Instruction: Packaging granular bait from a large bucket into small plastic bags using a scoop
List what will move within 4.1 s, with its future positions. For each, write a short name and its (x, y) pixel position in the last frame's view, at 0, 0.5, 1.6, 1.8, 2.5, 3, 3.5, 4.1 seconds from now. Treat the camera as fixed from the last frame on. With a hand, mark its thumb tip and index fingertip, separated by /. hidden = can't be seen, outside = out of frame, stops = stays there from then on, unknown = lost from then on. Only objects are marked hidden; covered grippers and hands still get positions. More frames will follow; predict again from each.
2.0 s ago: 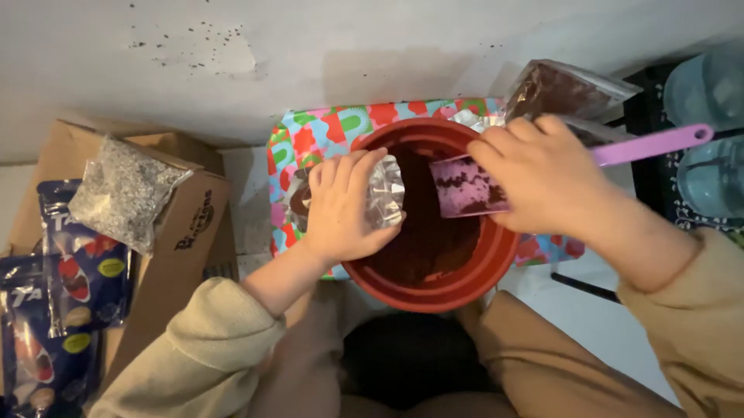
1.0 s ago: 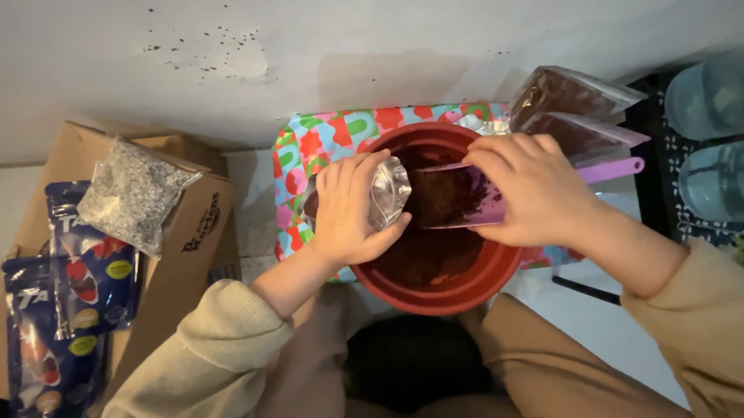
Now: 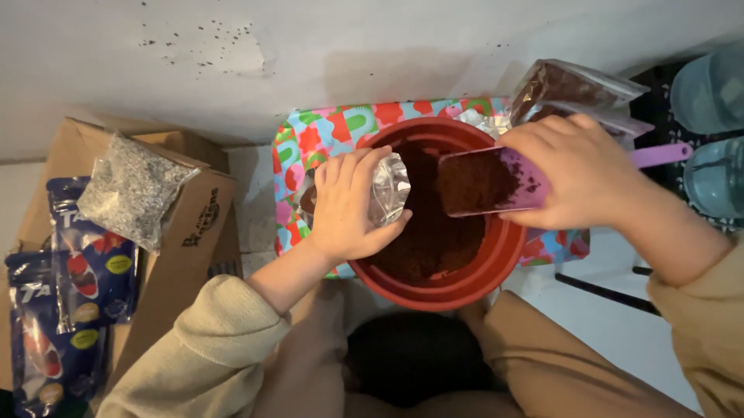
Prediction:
purple plastic scoop: (511, 180) (492, 183) (491, 174) (490, 171) (492, 175) (474, 182) (478, 193) (462, 192)
right hand: (503, 222)/(497, 148) (484, 219)/(472, 147) (493, 209)/(483, 131) (477, 213)/(465, 122) (492, 213)/(479, 136) (478, 205)/(459, 145) (510, 206)/(476, 164) (446, 226)/(425, 173)

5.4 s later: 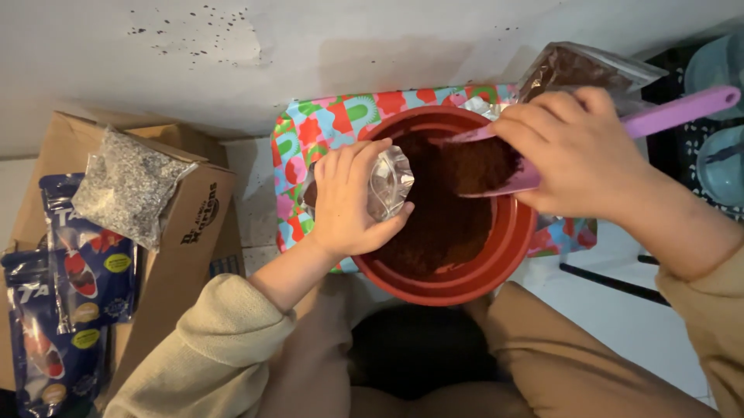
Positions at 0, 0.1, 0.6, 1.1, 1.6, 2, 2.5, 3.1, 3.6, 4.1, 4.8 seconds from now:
purple plastic scoop: (511, 163) (516, 167) (497, 158) (494, 140) (484, 155) (482, 169) (452, 195) (516, 168) (528, 166) (511, 165) (486, 176)
right hand: (515, 190)/(496, 126) (517, 190)/(495, 138) (524, 158)/(485, 139) (495, 136)/(473, 136) (507, 156)/(469, 129) (509, 163)/(473, 137) (426, 230)/(417, 173) (498, 210)/(498, 136) (519, 209)/(511, 133) (499, 207)/(492, 127) (507, 212)/(481, 147)

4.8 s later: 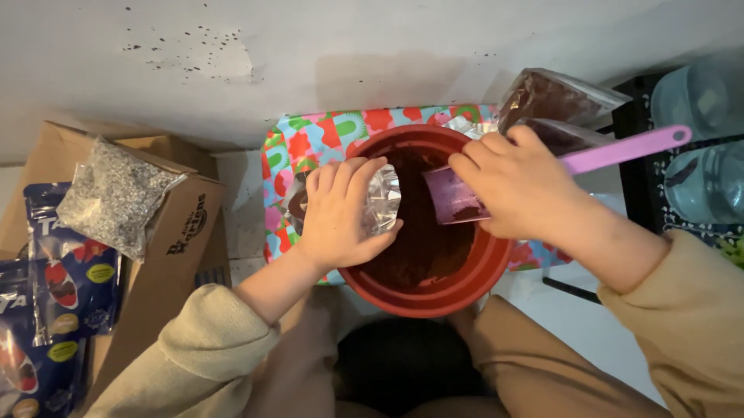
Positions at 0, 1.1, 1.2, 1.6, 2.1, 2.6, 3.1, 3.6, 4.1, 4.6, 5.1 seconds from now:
purple plastic scoop: (467, 193) (466, 190) (479, 188) (485, 188) (492, 189) (488, 196) (486, 194) (476, 184) (471, 186) (460, 206) (456, 211)
right hand: (488, 227)/(462, 165) (451, 232)/(446, 150) (470, 231)/(463, 148) (485, 222)/(471, 154) (494, 215)/(477, 161) (493, 222)/(471, 169) (490, 229)/(472, 163) (485, 213)/(469, 148) (472, 222)/(455, 151) (478, 242)/(448, 175) (461, 244)/(423, 190)

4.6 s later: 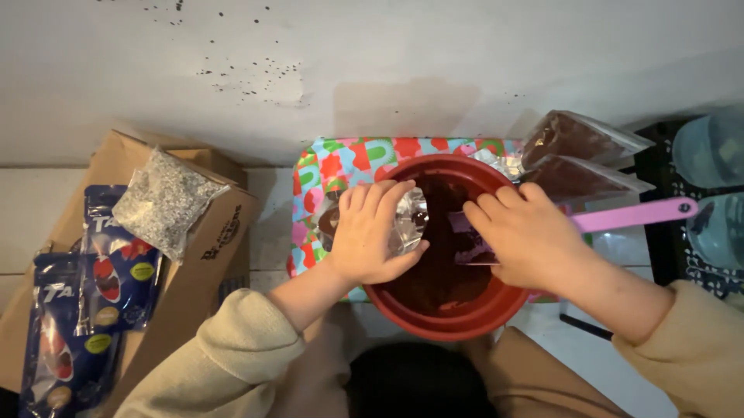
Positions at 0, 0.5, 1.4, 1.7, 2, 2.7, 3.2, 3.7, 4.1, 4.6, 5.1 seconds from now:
purple plastic scoop: (481, 236) (478, 240) (490, 240) (490, 240) (490, 240) (471, 240) (472, 242) (470, 237) stops
clear and silver zip pouch: (393, 219) (394, 220) (383, 218) (387, 216) (386, 217) (391, 220) (393, 223) (394, 218) (404, 202) stops
left hand: (427, 247)/(411, 181) (428, 245)/(409, 183) (408, 243)/(388, 177) (417, 247)/(393, 177) (419, 245)/(396, 177) (426, 249)/(408, 182) (426, 250)/(410, 184) (427, 249)/(414, 181) (439, 230)/(423, 164) stops
right hand: (496, 272)/(470, 205) (480, 272)/(445, 218) (425, 228)/(435, 228) (454, 259)/(460, 232) (492, 282)/(461, 203) (467, 273)/(451, 212) (465, 275)/(450, 212) (462, 273)/(449, 209) (463, 271)/(450, 205) (462, 271)/(448, 205) (455, 267)/(443, 215)

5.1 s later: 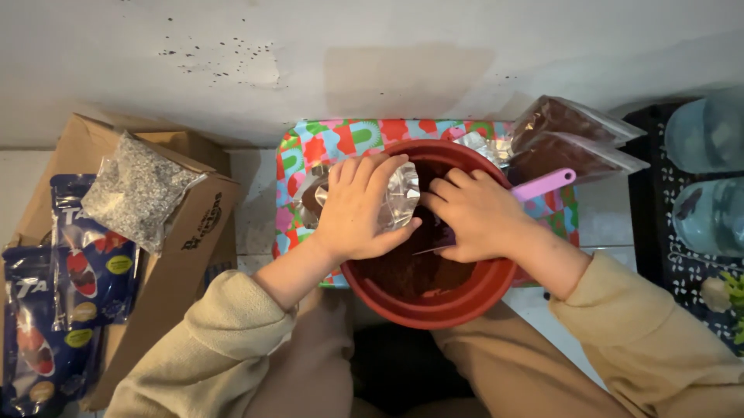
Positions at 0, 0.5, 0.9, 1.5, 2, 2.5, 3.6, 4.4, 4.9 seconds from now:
purple plastic scoop: (451, 223) (467, 217) (499, 206) (509, 197) (512, 197) (467, 228) (454, 230) (459, 228) (533, 217)
clear and silver zip pouch: (386, 195) (381, 196) (380, 199) (381, 201) (384, 200) (372, 196) (359, 196) (353, 171) (423, 167)
left hand: (419, 225)/(404, 156) (416, 224)/(402, 156) (413, 222)/(400, 162) (414, 231)/(404, 165) (411, 234)/(405, 163) (409, 219)/(391, 151) (392, 211)/(361, 155) (380, 198)/(339, 112) (435, 179)/(416, 120)
right hand: (439, 254)/(428, 201) (463, 250)/(449, 185) (485, 243)/(490, 170) (492, 230)/(511, 165) (502, 232)/(513, 165) (460, 266)/(454, 206) (444, 265)/(440, 202) (444, 262)/(435, 198) (384, 247)/(390, 207)

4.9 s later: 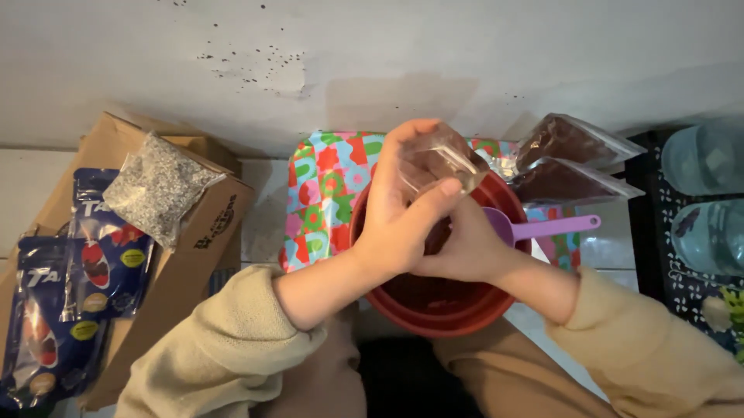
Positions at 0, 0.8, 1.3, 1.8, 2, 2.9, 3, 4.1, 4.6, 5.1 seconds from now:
clear and silver zip pouch: (439, 172) (486, 190) (508, 190) (492, 172) (490, 172) (480, 161) (477, 158) (459, 176) (467, 177) (455, 155)
left hand: (453, 180)/(437, 126) (482, 181)/(433, 114) (473, 242)/(455, 184) (467, 225)/(443, 197) (462, 227)/(438, 192) (471, 244)/(449, 195) (466, 236)/(448, 194) (457, 221)/(431, 170) (445, 192)/(444, 174) (405, 163)/(421, 155)
right hand: (397, 250)/(404, 211) (457, 251)/(453, 189) (510, 235)/(477, 201) (468, 235)/(474, 192) (460, 238)/(465, 206) (457, 223)/(467, 188) (456, 234)/(466, 192) (436, 222)/(442, 198) (448, 222)/(461, 206) (528, 187)/(536, 119)

